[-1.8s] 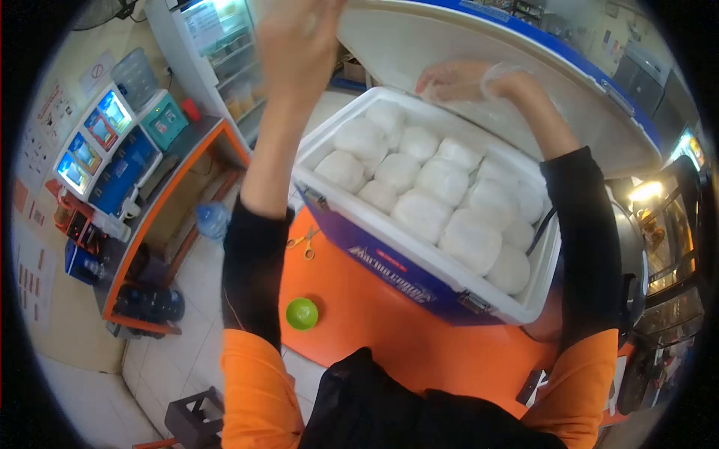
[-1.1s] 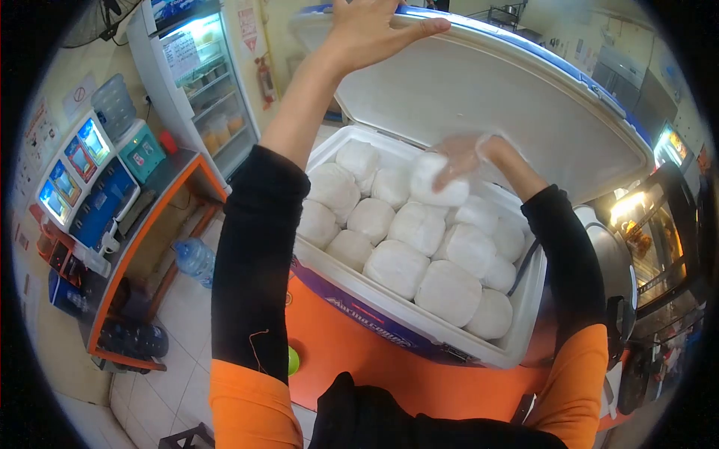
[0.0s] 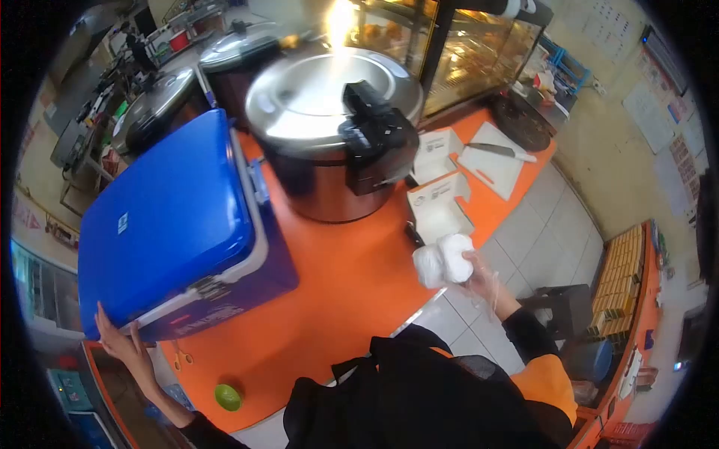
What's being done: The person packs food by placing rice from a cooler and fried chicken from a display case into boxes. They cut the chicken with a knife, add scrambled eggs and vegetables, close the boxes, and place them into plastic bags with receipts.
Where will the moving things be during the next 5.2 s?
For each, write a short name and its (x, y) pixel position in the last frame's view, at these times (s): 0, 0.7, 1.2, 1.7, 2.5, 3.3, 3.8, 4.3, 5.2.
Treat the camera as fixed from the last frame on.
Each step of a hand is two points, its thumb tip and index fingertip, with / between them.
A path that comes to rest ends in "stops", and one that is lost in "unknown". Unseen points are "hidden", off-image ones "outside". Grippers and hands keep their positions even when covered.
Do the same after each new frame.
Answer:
blue cooler lid: (163, 219) (174, 195) stops
wrapped rice ball: (431, 266) (447, 216) stops
wrapped rice ball: (456, 257) (487, 159) (432, 183) stops
sliding glass door: (494, 54) (494, 54) (494, 54) (502, 53) (482, 70) stops
left hand: (129, 318)/(98, 304) (437, 202)/(438, 187) (448, 205)/(446, 189) (491, 171)/(489, 161) (526, 144)/(522, 135) (526, 158)/(520, 153) (523, 161)/(516, 158) (527, 161)/(520, 156) (563, 155)/(562, 164)
right hand: (461, 249)/(445, 241) (493, 168)/(487, 159) (488, 135)/(483, 135) (531, 54)/(532, 53) (519, 20)/(518, 17) (506, 18)/(506, 16) (503, 17)/(504, 14) (501, 16)/(502, 13) (507, 149)/(499, 145)

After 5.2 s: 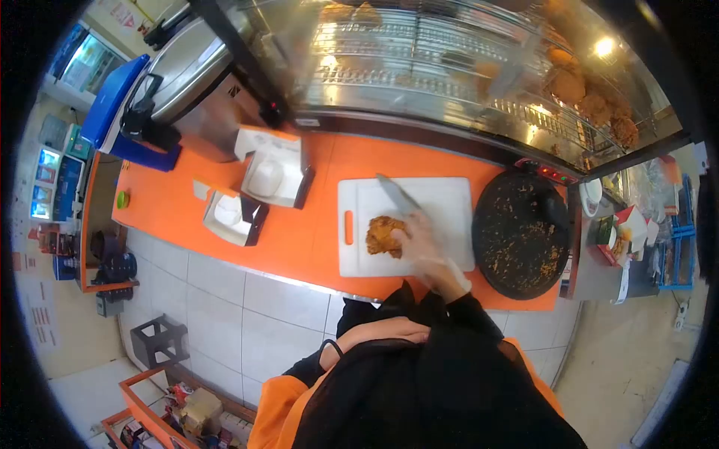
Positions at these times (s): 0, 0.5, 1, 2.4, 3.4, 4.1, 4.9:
white-handled knife: (404, 204) (404, 204) (423, 232) (391, 248) (383, 247) (405, 248) (447, 238)
left hand: (428, 338)/(417, 342) (384, 346)/(384, 338) (374, 333)/(374, 328) (390, 198)/(401, 179) (382, 196)/(394, 178) (421, 193)/(437, 177) (470, 191)/(483, 182)
right hand: (400, 230)/(410, 218) (448, 222)/(462, 213) (430, 273)/(438, 258) (388, 275)/(396, 271) (386, 278)/(392, 275) (403, 279)/(408, 275) (435, 268)/(440, 261)

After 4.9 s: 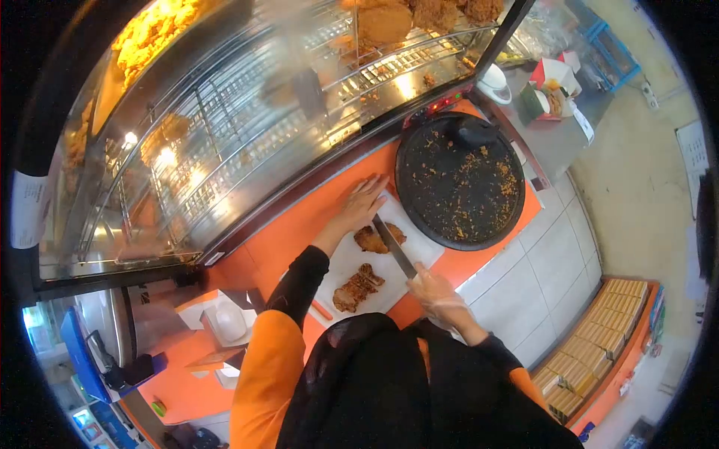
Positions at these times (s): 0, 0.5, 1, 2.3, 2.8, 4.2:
wrapped rice ball: (231, 369) (231, 369) (231, 369) (231, 369) (231, 369) (276, 372)
orange-edged takeaway box: (224, 368) (224, 368) (224, 368) (224, 368) (224, 368) (284, 354)
fried chicken piece: (379, 238) (379, 238) (379, 238) (379, 238) (366, 236) (240, 316)
white-handled knife: (398, 251) (383, 255) (381, 256) (456, 203) (464, 208) (464, 208)
left hand: (382, 198)/(386, 177) (369, 202)/(373, 180) (357, 204)/(361, 182) (302, 254)/(278, 228) (270, 382)/(251, 382) (281, 391)/(270, 384)
right hand: (408, 288)/(409, 276) (393, 285)/(399, 274) (395, 287)/(399, 276) (465, 257)/(469, 237) (350, 255)/(356, 230) (336, 318)/(329, 300)

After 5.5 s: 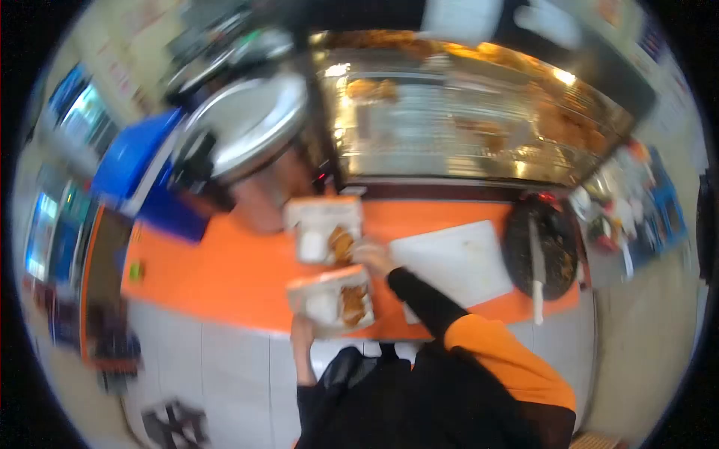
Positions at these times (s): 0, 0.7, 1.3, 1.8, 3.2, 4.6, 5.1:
wrapped rice ball: (321, 306) (441, 322) (621, 284) (633, 261) hidden hidden hidden
wrapped rice ball: (313, 245) (511, 261) (644, 273) (644, 239) hidden hidden hidden
orange-edged takeaway box: (334, 301) (453, 316) (634, 279) (644, 257) hidden hidden (655, 235)
orange-edged takeaway box: (326, 231) (548, 254) (656, 274) (656, 238) hidden hidden (650, 213)
sliding glass door: (461, 118) (461, 118) hidden hidden (478, 139) hidden hidden
fried chicken piece: (354, 304) (475, 319) (640, 291) (649, 262) hidden hidden hidden
fried chicken piece: (342, 244) (548, 263) (649, 285) (652, 247) hidden hidden hidden
paper receipt: (461, 17) (461, 17) (461, 17) (461, 17) (461, 17) (538, 94) (627, 192)
paper receipt: (550, 22) (550, 22) (550, 22) (550, 22) (550, 22) (603, 74) (653, 182)
left hand: (306, 318)/(304, 313) (441, 297)/(435, 289) (612, 281)/(610, 283) (627, 256)/(625, 260) (619, 300)/(610, 288) (557, 113)/(539, 88) (637, 203)/(632, 181)
right hand: (356, 260)/(357, 258) (571, 264)/(562, 259) (651, 296)/(648, 294) (654, 257)/(650, 257) (571, 144)/(568, 141) (623, 93)/(607, 78) (660, 182)/(655, 168)

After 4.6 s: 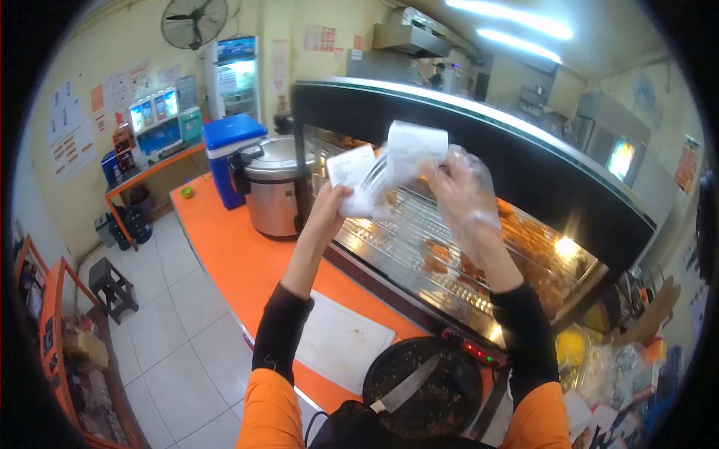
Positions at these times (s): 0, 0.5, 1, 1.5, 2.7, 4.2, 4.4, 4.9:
paper receipt: (357, 180) (511, 352) (582, 424) (558, 426) (534, 366) (575, 385) (571, 387) (587, 385)
paper receipt: (413, 154) (565, 350) (588, 431) (554, 429) (534, 368) (567, 390) (562, 394) (578, 392)
small black scoop: hidden hidden hidden hidden (566, 354) (633, 377) hidden hidden
scrambled egg portion: hidden hidden hidden hidden hidden (631, 376) hidden outside
left hand: (351, 190)/(356, 174) (510, 369)/(523, 338) (586, 419)/(583, 410) (558, 428)/(552, 419) (549, 360)/(553, 351) (570, 398)/(569, 387) (568, 397)/(567, 385) (586, 391)/(583, 380)
right hand: (428, 167)/(436, 162) (577, 353)/(579, 330) (597, 428)/(606, 410) (585, 378)/(581, 374) (570, 367)/(571, 353) (626, 389)/(626, 382) unknown

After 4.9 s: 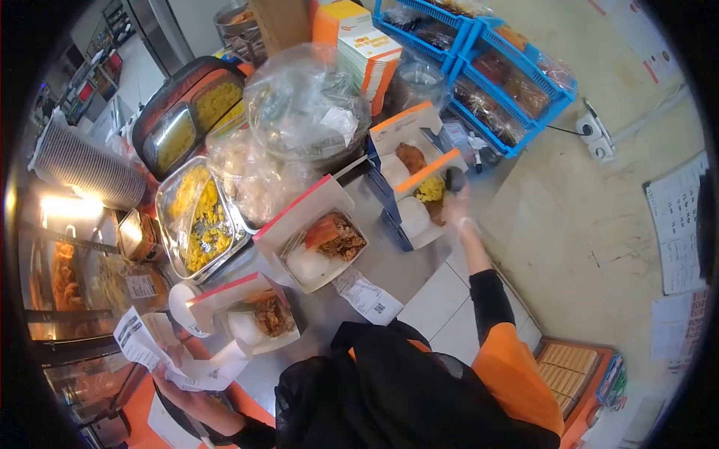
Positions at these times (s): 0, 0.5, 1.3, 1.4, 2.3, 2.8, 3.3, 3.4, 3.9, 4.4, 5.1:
paper receipt: (157, 349) (141, 298) (173, 304) (173, 305) (148, 296) (141, 348) (139, 340) (140, 344) (137, 350) (143, 334) (155, 355)
paper receipt: (169, 355) (143, 303) (176, 304) (176, 306) (150, 297) (150, 351) (151, 345) (153, 348) (151, 353) (148, 336) (160, 356)
small black scoop: (454, 180) (202, 195) (194, 208) (194, 206) (191, 218) (389, 110) (406, 130) (408, 126) (413, 121) (194, 220) (201, 222)
scrambled egg portion: hidden hidden hidden hidden (211, 210) (403, 113) (403, 149) (403, 149) (403, 149) hidden hidden
left hand: (162, 365)/(157, 339) (151, 302)/(146, 296) (179, 273)/(171, 258) (179, 273)/(172, 259) (155, 290)/(153, 286) (145, 355)/(145, 340) (145, 352)/(139, 331) (145, 361)/(139, 337) (141, 362)/(136, 346) (161, 346)/(157, 338) (168, 364)/(163, 351)
right hand: (447, 191)/(458, 177) (220, 203)/(219, 193) (201, 214)/(197, 194) (202, 213)/(197, 193) (186, 227)/(195, 213) (380, 119)/(395, 116) (418, 143)/(412, 121) (419, 139)/(413, 116) (430, 131)/(422, 115) (205, 210)/(201, 201) (204, 225)/(206, 203)

